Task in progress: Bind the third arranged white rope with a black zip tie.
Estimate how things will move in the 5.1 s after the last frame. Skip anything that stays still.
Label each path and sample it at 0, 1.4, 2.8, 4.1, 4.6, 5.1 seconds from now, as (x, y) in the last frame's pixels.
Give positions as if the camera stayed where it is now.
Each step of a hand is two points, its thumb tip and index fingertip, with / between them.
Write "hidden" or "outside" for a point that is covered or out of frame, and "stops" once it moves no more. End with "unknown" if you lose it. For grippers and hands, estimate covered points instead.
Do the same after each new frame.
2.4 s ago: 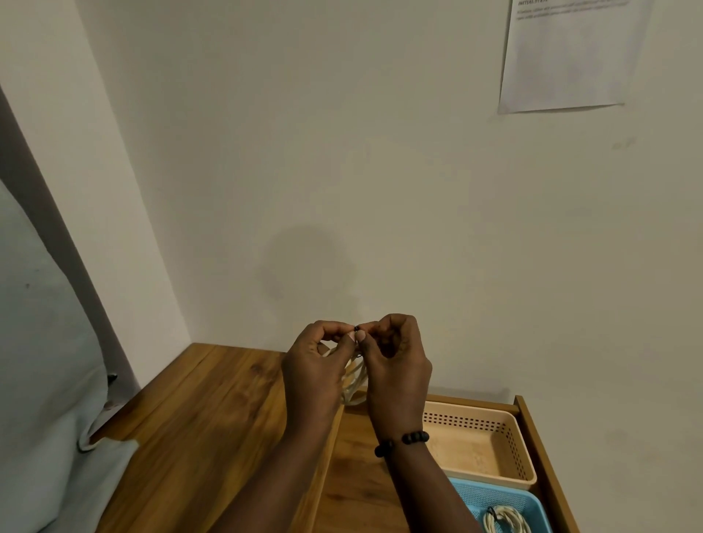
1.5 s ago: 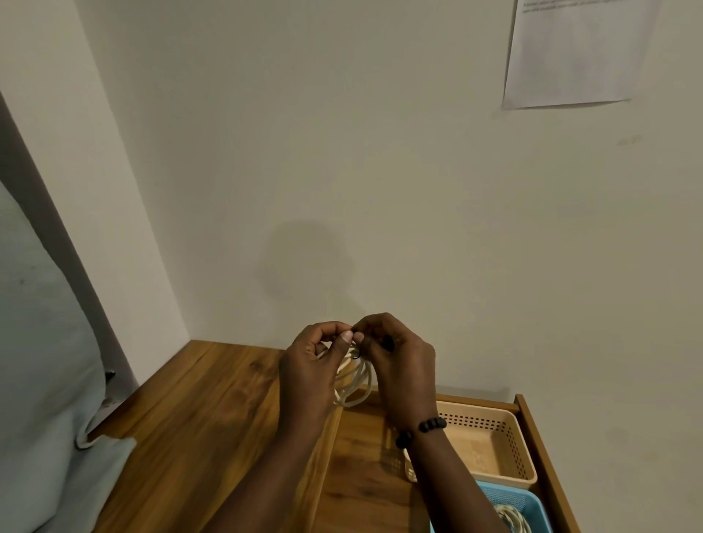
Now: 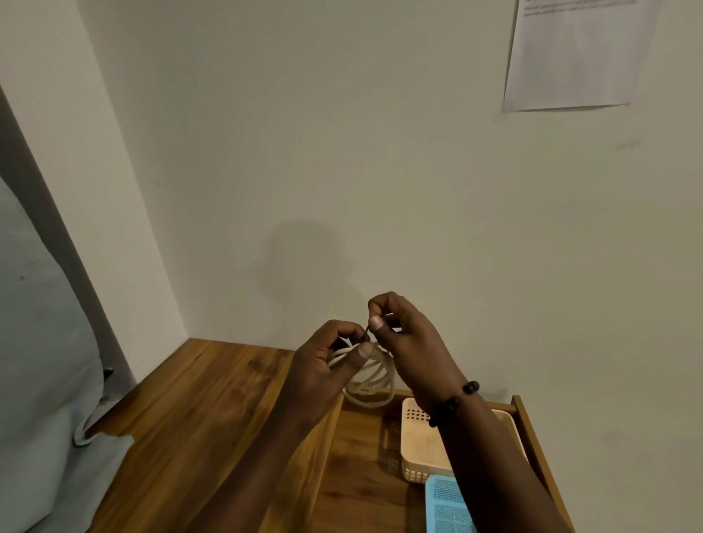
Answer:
coiled white rope: (365, 375) (388, 409) (384, 375) (450, 400) (438, 399) (461, 393)
black zip tie: (366, 333) (387, 374) (383, 371) (449, 392) (445, 405) (463, 419)
left hand: (371, 343)/(366, 336) (396, 383)/(394, 369) (388, 377)/(381, 368) (448, 393)/(443, 384) (442, 410)/(446, 394) (463, 419)/(465, 404)
right hand: (373, 319)/(371, 323) (383, 379)/(378, 384) (390, 383)/(382, 392) (462, 405)/(460, 399) (454, 410)/(462, 399) (470, 408)/(471, 385)

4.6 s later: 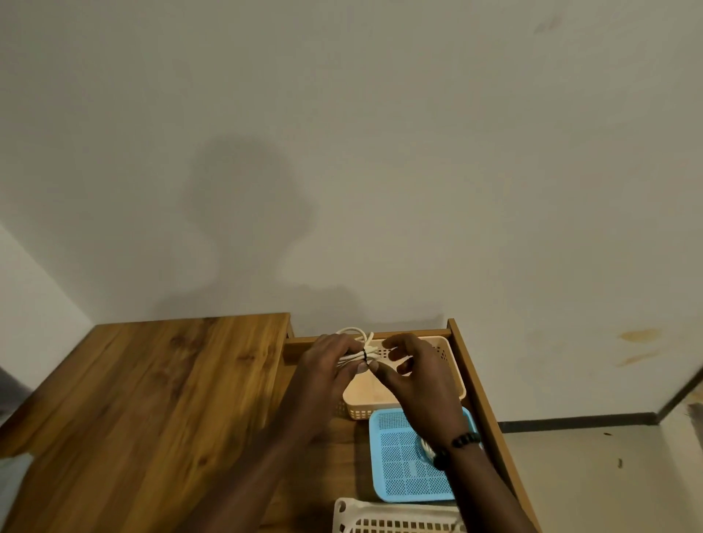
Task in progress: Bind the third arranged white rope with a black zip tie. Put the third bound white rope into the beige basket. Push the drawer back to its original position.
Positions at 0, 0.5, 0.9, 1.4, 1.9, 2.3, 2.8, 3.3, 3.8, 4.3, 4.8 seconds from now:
coiled white rope: (359, 351) (384, 338) (408, 334) (426, 353) (425, 356) (422, 363) (422, 362) (423, 368) stops
black zip tie: (365, 356) (385, 366) hidden hidden hidden (422, 373) (423, 371) hidden hidden hidden hidden
left hand: (363, 361)/(366, 345) (386, 365)/(386, 351) (410, 365)/(422, 349) (425, 377)/(435, 368) (427, 373)/(434, 366) (419, 381)/(429, 351) (414, 376)/(410, 353) (400, 416)/(398, 401) outside outside outside
right hand: (373, 360)/(383, 346) (392, 354)/(392, 329) (425, 332)/(420, 343) (434, 360)/(435, 362) (428, 369)/(430, 349) (426, 371)/(423, 352) (425, 387)/(426, 362) (426, 422)/(419, 418) outside outside outside

